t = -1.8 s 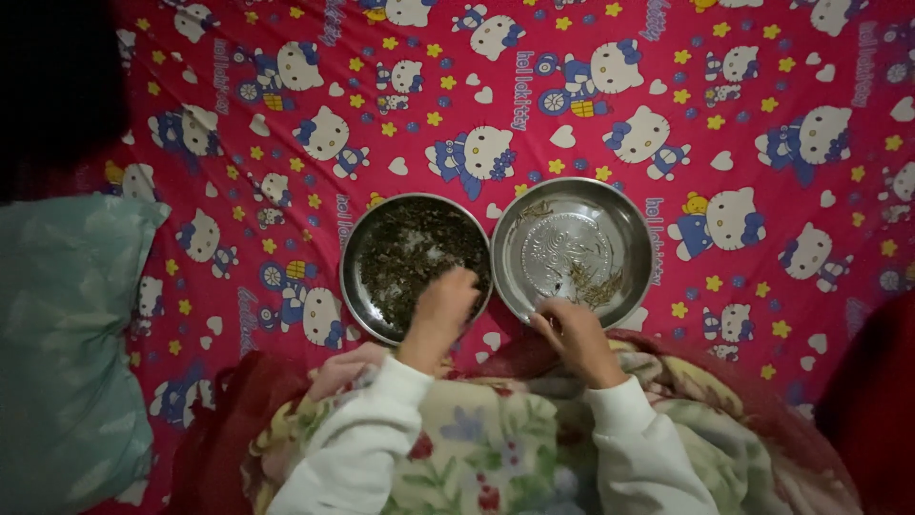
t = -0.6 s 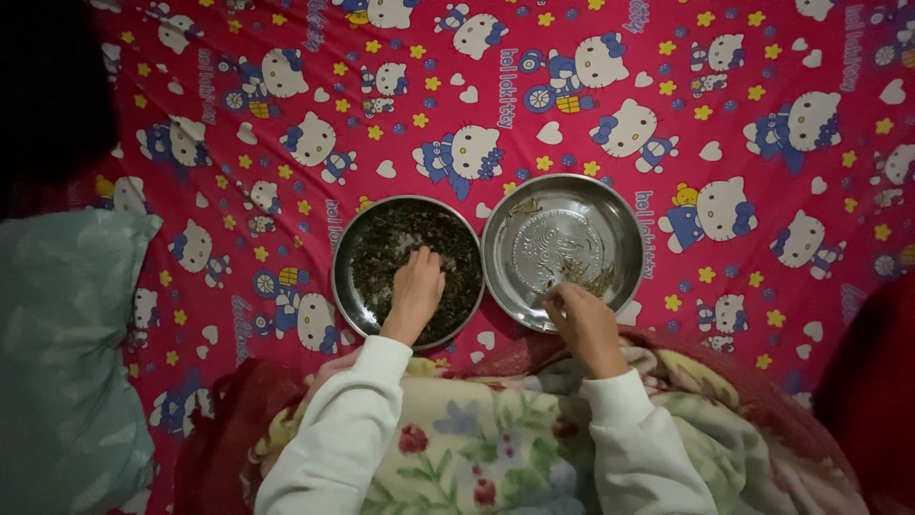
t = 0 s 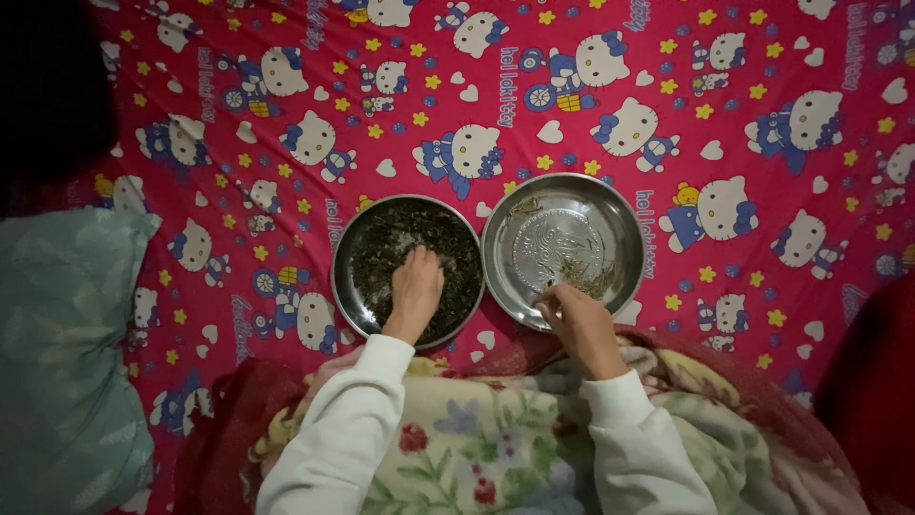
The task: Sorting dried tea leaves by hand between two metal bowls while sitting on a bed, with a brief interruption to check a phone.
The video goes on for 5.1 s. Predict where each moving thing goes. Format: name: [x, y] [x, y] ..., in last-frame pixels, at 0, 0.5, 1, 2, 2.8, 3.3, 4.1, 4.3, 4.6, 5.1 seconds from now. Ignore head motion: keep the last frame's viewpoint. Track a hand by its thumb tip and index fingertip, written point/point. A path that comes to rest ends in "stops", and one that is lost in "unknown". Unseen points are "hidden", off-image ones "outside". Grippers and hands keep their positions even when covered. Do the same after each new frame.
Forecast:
left hand: [436, 270]/[431, 269] [436, 267]/[432, 268] [430, 272]/[430, 266] [444, 284]/[451, 277] [438, 264]/[432, 265] stops

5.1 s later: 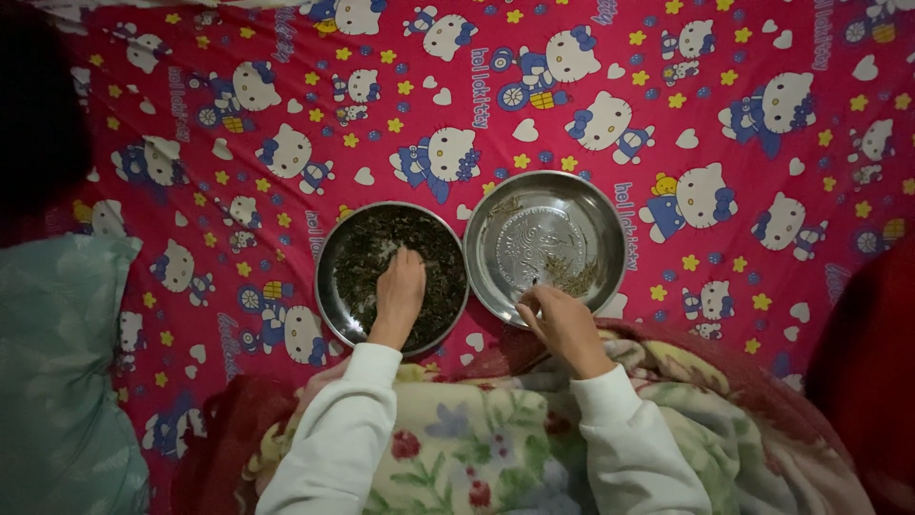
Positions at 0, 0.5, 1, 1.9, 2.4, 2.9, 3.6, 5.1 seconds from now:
left hand: [417, 266]/[416, 264] [421, 263]/[417, 262] [415, 268]/[415, 264] [415, 277]/[416, 278] [419, 282]/[419, 293] [429, 279]/[435, 280] [435, 279]/[436, 282] [441, 274]/[443, 267]

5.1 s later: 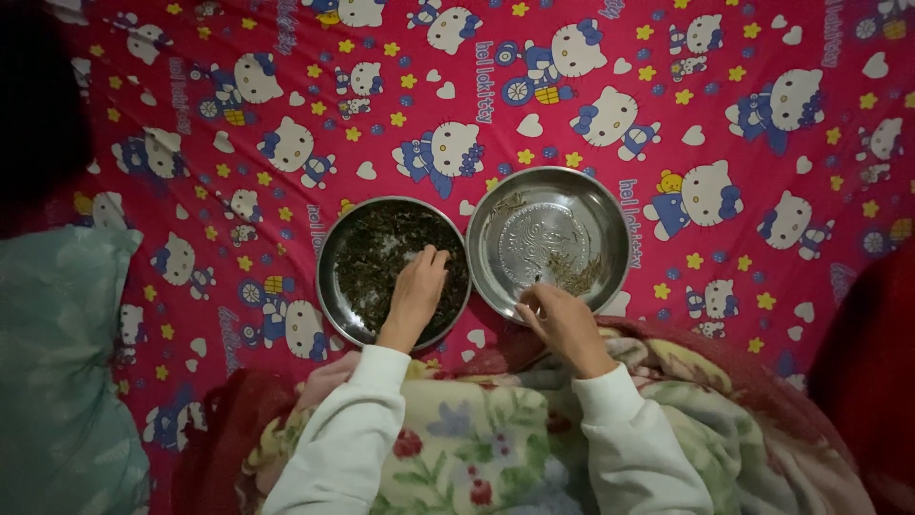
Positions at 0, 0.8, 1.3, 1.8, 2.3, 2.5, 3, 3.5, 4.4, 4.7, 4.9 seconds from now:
small dried tea stem: hidden hidden hidden hidden hidden hidden [426, 260] [498, 308] hidden hidden hidden
left hand: [444, 269]/[445, 262] [448, 270]/[445, 270] [445, 272]/[444, 271] [445, 273]/[444, 271] [442, 273]/[442, 271] [435, 280]/[439, 268] [428, 296]/[437, 277] [496, 306]/[488, 315] [437, 306]/[435, 304] [436, 317]/[437, 312] [433, 317]/[441, 304]

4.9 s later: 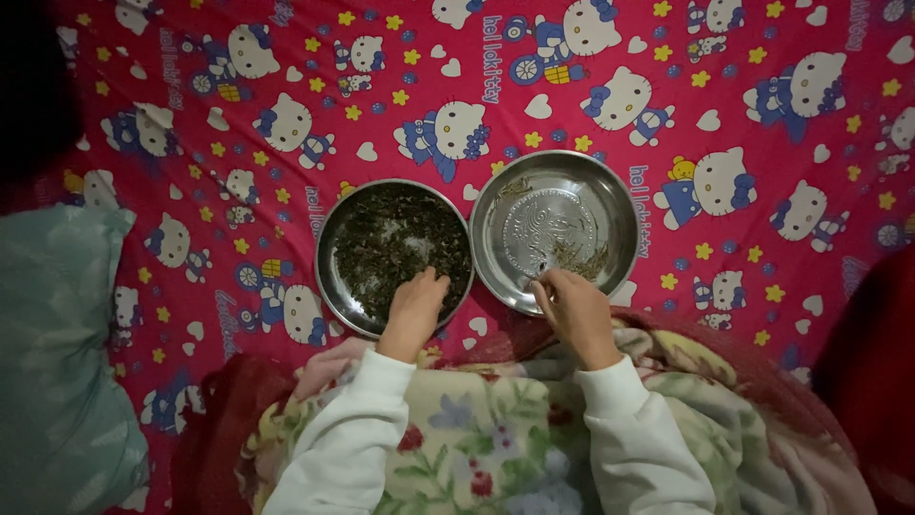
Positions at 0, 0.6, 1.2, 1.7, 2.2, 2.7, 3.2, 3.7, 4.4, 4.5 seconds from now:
left hand: [434, 304]/[443, 291] [424, 305]/[437, 287] [425, 305]/[434, 294] [422, 303]/[432, 287] [423, 303]/[431, 289] [448, 298]/[441, 280] [431, 304]/[443, 280] [430, 307]/[453, 275] [419, 307]/[439, 273] [417, 307]/[433, 274]

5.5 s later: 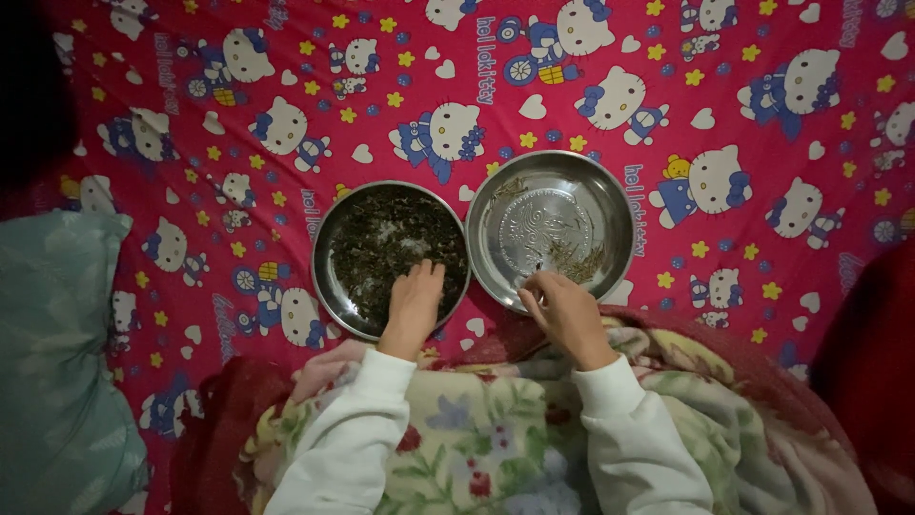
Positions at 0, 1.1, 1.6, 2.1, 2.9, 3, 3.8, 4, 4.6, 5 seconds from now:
left hand: [436, 294]/[439, 271] [414, 282]/[424, 258] [406, 288]/[423, 259] [399, 282]/[405, 247] [411, 276]/[419, 263] [414, 273]/[414, 265] [417, 268]/[412, 271] [409, 272]/[413, 273] [427, 266]/[424, 262] [461, 290]/[461, 281]

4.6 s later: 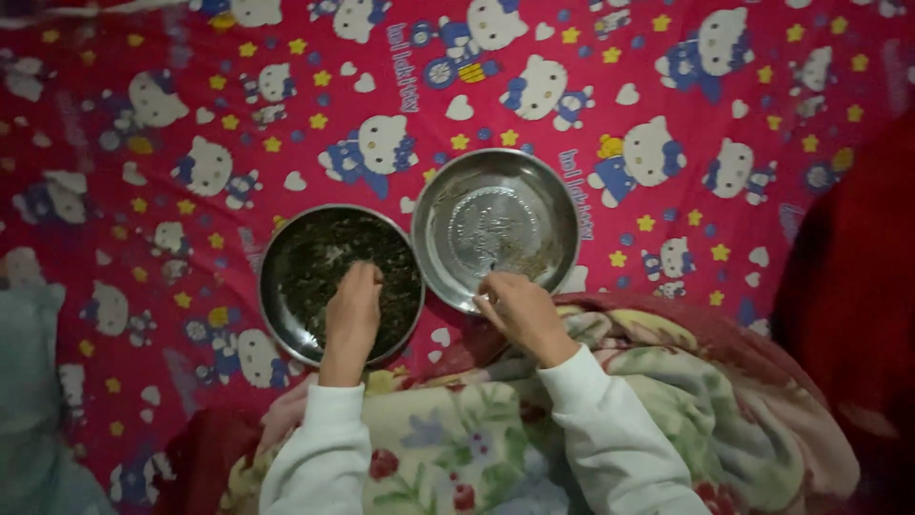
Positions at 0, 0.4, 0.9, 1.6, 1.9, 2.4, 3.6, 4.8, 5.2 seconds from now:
small dried tea stem: hidden [413, 302] [458, 305] [457, 303] hidden hidden hidden hidden hidden
left hand: [380, 283]/[376, 279] [417, 302]/[415, 293] [451, 320]/[453, 314] [448, 313]/[450, 303] [389, 307]/[376, 301] [369, 308]/[356, 300] [359, 311]/[358, 300] [374, 313]/[359, 291] [389, 303]/[382, 284]
right hand: [477, 302]/[483, 296] [468, 306]/[474, 300] [451, 316]/[457, 316] [458, 311]/[462, 309] [468, 308]/[474, 302] [487, 299]/[491, 293] [475, 299]/[482, 293] stops

